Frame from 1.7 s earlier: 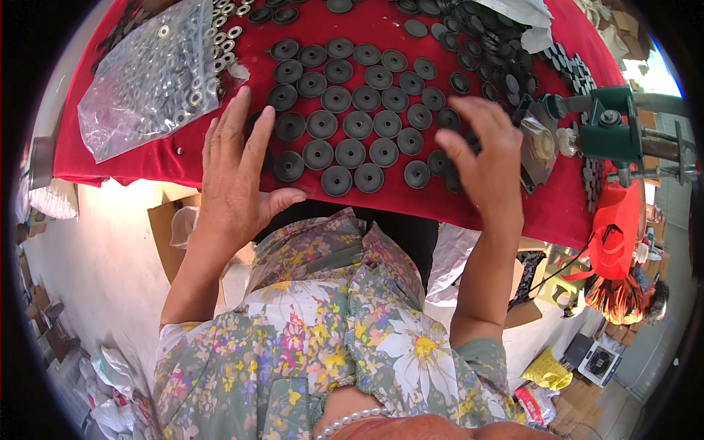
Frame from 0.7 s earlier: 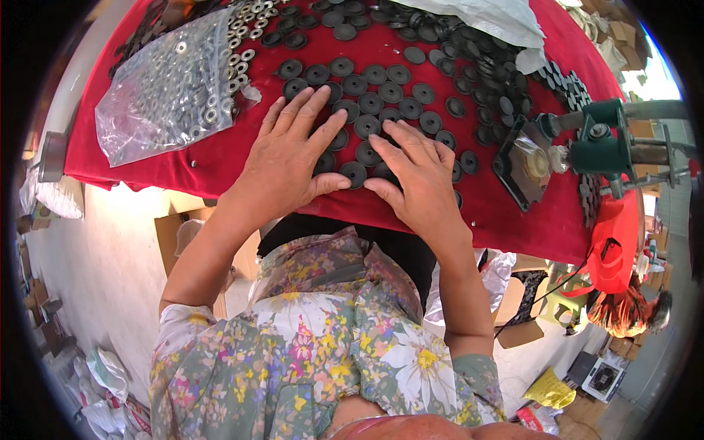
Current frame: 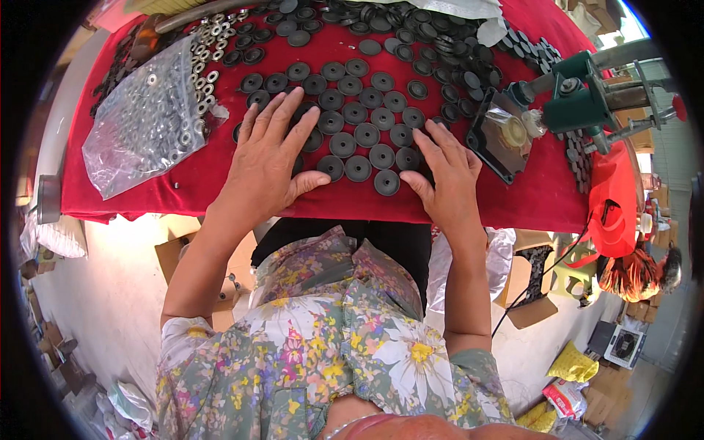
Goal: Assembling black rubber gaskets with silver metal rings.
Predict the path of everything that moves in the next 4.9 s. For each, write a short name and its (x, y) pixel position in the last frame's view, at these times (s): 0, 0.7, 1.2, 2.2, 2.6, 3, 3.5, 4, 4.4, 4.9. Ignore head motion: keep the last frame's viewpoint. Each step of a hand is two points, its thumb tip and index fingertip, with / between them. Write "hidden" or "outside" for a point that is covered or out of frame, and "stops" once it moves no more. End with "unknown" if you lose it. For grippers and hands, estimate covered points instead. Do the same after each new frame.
black rubber gasket: (393, 45) (393, 45) (393, 45) (393, 45) (393, 45) (393, 45) (400, 35) (410, 76) (413, 97) (420, 109)
right hand: (400, 178)/(419, 134) (431, 190)/(446, 164) (433, 171)/(445, 151) (427, 90)/(429, 78) (401, 56)/(404, 46) (430, 50)/(435, 45) (397, 48)/(405, 42) (418, 75)/(425, 70) (422, 99)/(420, 93) (433, 113)/(433, 105)

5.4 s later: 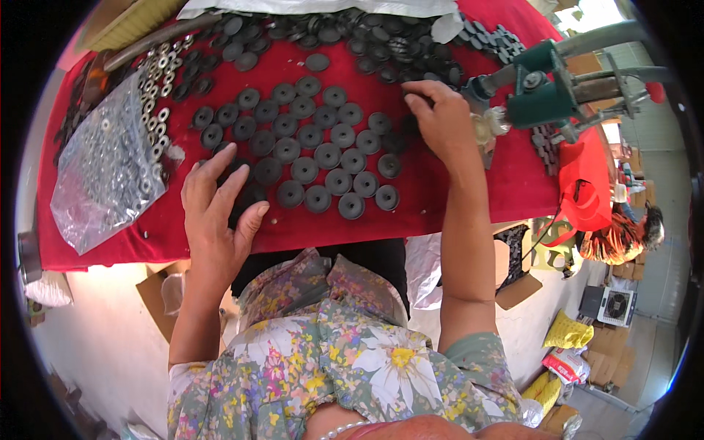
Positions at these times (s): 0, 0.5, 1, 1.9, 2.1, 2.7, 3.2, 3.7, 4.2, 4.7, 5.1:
right hand: (412, 94)/(408, 85) (403, 41)/(410, 38) (384, 87)/(382, 79) (421, 83)/(422, 76) (422, 69)/(424, 61) (403, 65)/(409, 56) (386, 108)/(388, 97) (381, 67)/(383, 59) (373, 42)/(373, 36) (379, 38)/(381, 36) (350, 73)/(352, 71)

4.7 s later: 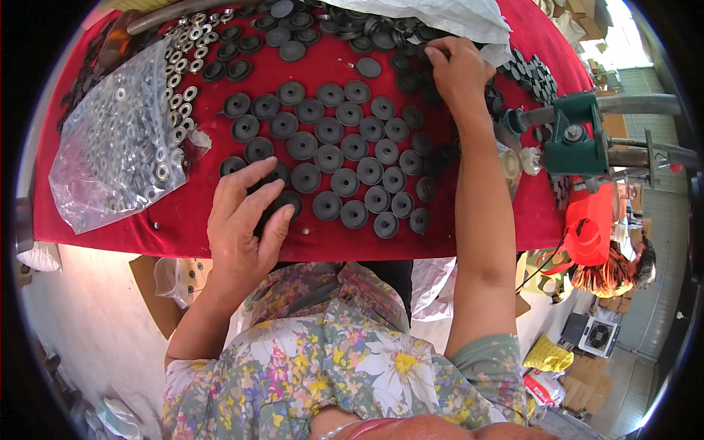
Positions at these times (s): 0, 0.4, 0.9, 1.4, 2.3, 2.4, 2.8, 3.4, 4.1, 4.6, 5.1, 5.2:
black rubber gasket: (368, 67) (368, 67) (368, 67) (368, 67) (381, 56) hidden hidden hidden hidden hidden hidden hidden
right hand: (423, 51)/(425, 49) (390, 83)/(392, 81) (424, 92)/(423, 87) (425, 89)/(428, 86) (381, 54)/(388, 63) (400, 51)/(403, 62) (392, 58)/(394, 55) (314, 49)/(317, 41) (339, 56)/(347, 52) (319, 71)/(318, 68) (410, 103)/(406, 92) (426, 124)/(423, 113)

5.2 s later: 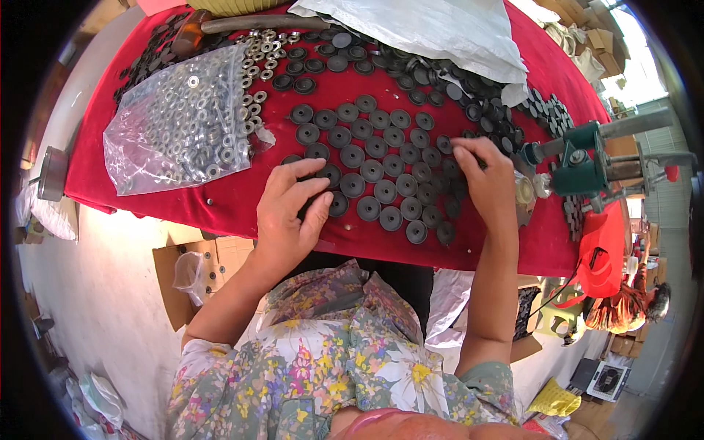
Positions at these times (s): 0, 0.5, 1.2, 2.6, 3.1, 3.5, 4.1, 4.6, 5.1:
left hand: (327, 197)/(324, 181) (343, 69)/(338, 54) (369, 82)/(364, 78) (429, 139)/(436, 132) (447, 142)/(453, 138) (449, 140)/(458, 127) (463, 118)/(466, 104) (293, 161)/(293, 131) (295, 191)/(283, 152)
right hand: (457, 152)/(455, 143) (480, 205)/(480, 198) (475, 213)/(475, 206) (473, 215)/(474, 208) (445, 195)/(462, 178) (444, 167)/(464, 154) (450, 137)/(464, 133) (464, 181)/(467, 166) (446, 155)/(448, 137)

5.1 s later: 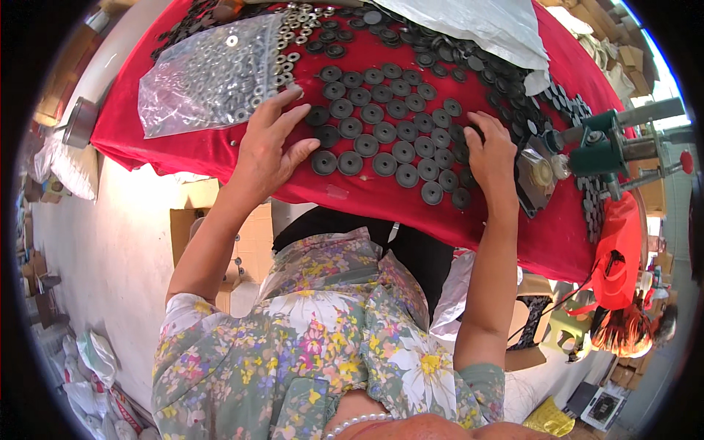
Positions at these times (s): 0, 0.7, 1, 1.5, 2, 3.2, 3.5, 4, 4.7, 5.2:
silver metal ring: hidden hidden hidden (282, 104) hidden hidden (319, 115) stops
silver metal ring: hidden hidden hidden hidden hidden hidden (340, 58) (365, 162) (347, 163) (346, 164)
left hand: (315, 142)/(308, 105) (271, 137)/(263, 107) (288, 92)/(288, 79) (293, 87)/(285, 80) (318, 120)/(315, 106) (277, 113)/(275, 108) (278, 111)/(283, 99) (277, 116)/(280, 102) (282, 109)/(286, 99) (272, 116)/(269, 106)
right hand: (466, 130)/(469, 113) (328, 102)/(328, 80) (356, 103)/(358, 81) (431, 160)/(433, 139) (438, 178)/(443, 156) (296, 78)/(303, 75) (342, 62)/(347, 58) (371, 172)/(372, 157) (354, 170)/(349, 157) (351, 161)/(350, 140)

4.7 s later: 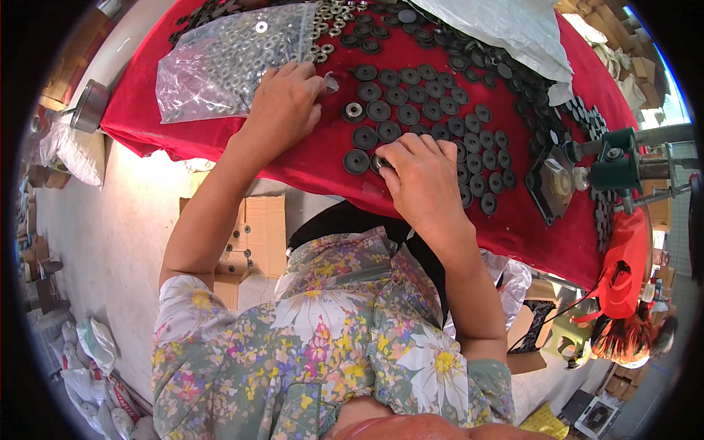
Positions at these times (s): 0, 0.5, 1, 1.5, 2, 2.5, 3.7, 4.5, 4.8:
silver metal ring: hidden hidden hidden hidden (351, 111) (354, 163) stops
silver metal ring: hidden hidden hidden hidden hidden hidden (317, 132) (334, 173) (334, 172)
left hand: (311, 102)/(316, 91) (299, 108)/(297, 97) (300, 118)/(294, 109) (294, 113)/(289, 104) (270, 124)/(265, 119) (286, 126)/(289, 110) (315, 143)/(313, 127) (335, 188)/(334, 168) (335, 188)/(334, 167)
right hand: (385, 169)/(382, 156) (388, 161)/(388, 140) (318, 93)/(314, 93) (314, 95)/(311, 94) (353, 123)/(353, 114) (364, 166)/(362, 165) (359, 160)/(357, 161) stops

